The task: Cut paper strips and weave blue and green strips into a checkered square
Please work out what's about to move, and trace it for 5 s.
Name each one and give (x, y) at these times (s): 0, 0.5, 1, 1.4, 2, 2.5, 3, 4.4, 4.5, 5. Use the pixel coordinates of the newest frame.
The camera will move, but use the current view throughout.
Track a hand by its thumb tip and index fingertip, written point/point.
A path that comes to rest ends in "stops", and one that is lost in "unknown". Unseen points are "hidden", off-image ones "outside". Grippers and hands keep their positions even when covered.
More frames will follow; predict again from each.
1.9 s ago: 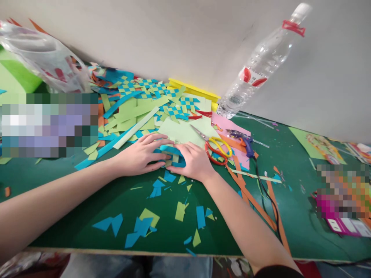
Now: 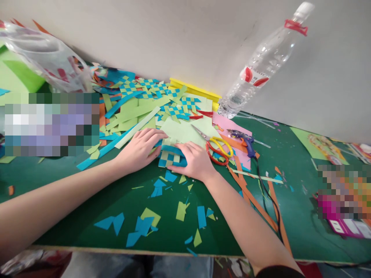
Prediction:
left hand: (160, 146)/(167, 139) (159, 150)/(169, 142) (163, 154)/(171, 145) (164, 156)/(173, 145) (166, 164)/(168, 162) (163, 161)/(164, 160) (166, 160)/(172, 143) stops
right hand: (168, 168)/(173, 146) (172, 160)/(177, 144) (179, 153)/(177, 144) (179, 154)/(177, 144) (178, 153)/(175, 149) (178, 152)/(175, 152) (178, 152)/(174, 151) (180, 146)/(185, 146) (183, 145)/(186, 146) (176, 152)/(175, 151)

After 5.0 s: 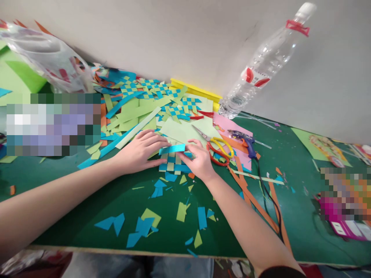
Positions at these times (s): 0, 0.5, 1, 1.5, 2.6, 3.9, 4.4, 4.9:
blue paper strip: (176, 148) (171, 148) (166, 141) (171, 144) (176, 139) hidden hidden hidden
left hand: (166, 159)/(172, 147) (164, 152)/(163, 148) (165, 151)/(162, 147) (165, 152)/(161, 147) (166, 153)/(162, 149) (164, 153)/(166, 154) (162, 147)/(163, 144) (168, 176)/(172, 149)
right hand: (177, 152)/(175, 152) (173, 155)/(172, 150) (172, 157)/(172, 156) (173, 158)/(172, 158) (168, 174)/(176, 173) (177, 163)/(179, 168) (183, 149)/(180, 152) (172, 161)/(175, 152)

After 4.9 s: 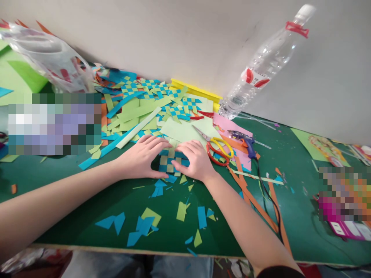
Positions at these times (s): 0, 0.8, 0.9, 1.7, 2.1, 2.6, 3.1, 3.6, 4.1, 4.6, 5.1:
left hand: (168, 176)/(172, 149) (169, 173)/(170, 153) (169, 172)/(170, 154) (168, 170)/(171, 153) (167, 159)/(169, 150) (163, 148)/(163, 146) (163, 147)/(165, 147) (166, 151)/(169, 142) (167, 154)/(169, 144) (163, 148)/(166, 143) (163, 148)/(164, 145)
right hand: (172, 161)/(175, 152) (184, 156)/(177, 156) (184, 156)/(178, 157) (168, 169)/(174, 155) (168, 169)/(173, 156) (175, 157)/(175, 155) stops

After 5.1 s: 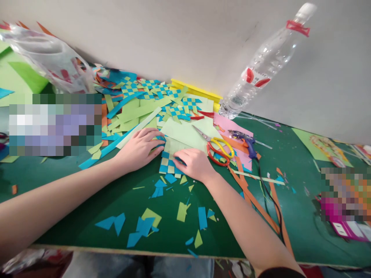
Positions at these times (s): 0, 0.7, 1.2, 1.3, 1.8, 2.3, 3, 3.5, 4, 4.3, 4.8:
blue and green woven paper square: (170, 159) (170, 159) (170, 159) (170, 159) (173, 144) (174, 144) (167, 149) (165, 148) (160, 148) (159, 147) (163, 152)
left hand: (163, 148)/(165, 145) (164, 149)/(170, 144) (166, 154)/(171, 140) (166, 152)/(170, 140) (157, 140)/(158, 129) (165, 150)/(165, 131) (166, 148)/(160, 150) (163, 146)/(160, 149) (161, 141)/(160, 139) (161, 140)/(158, 141) (165, 148)/(160, 153)
right hand: (174, 160)/(174, 158) (174, 160)/(174, 158) (174, 160)/(174, 157) (174, 159)/(173, 157) (178, 150)/(187, 133) (179, 150)/(181, 144) (178, 151)/(177, 150) (176, 153)/(175, 151) (175, 154)/(176, 154) (174, 155)/(176, 151) (175, 153)/(171, 152)

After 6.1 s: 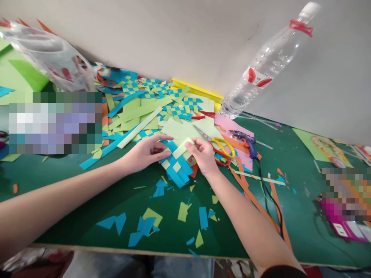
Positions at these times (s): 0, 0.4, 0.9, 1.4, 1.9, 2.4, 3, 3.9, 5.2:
blue and green woven paper square: (177, 163) (176, 163) (176, 163) (177, 162) (178, 162) (179, 157) (173, 138) (167, 141) (166, 148)
left hand: (173, 153)/(174, 141) (170, 150)/(174, 141) (168, 148)/(174, 143) (167, 148)/(173, 142) (168, 150)/(174, 145) (172, 155)/(173, 141) (162, 140)/(157, 133) (168, 150)/(165, 143) (166, 149)/(165, 146)
right hand: (186, 143)/(184, 143) (184, 143)/(188, 151) (184, 143)/(188, 150) (185, 142)/(189, 151) (184, 143)/(187, 150) (190, 140)/(190, 145) (183, 144)/(183, 144) (183, 148)/(179, 146) (179, 152)/(174, 151)

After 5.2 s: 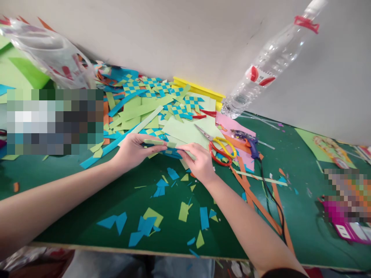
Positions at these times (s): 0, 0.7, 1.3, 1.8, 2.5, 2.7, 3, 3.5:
blue and green woven paper square: (167, 148) (167, 146) (166, 145) (166, 148) (169, 144) (175, 143) (176, 146) (174, 141)
right hand: (180, 152)/(175, 151) (181, 151)/(179, 151) (178, 153)/(176, 152) (174, 157)/(173, 155) (182, 148)/(184, 147) (188, 144)/(190, 143) (189, 146)/(187, 144) (174, 155)/(179, 146)

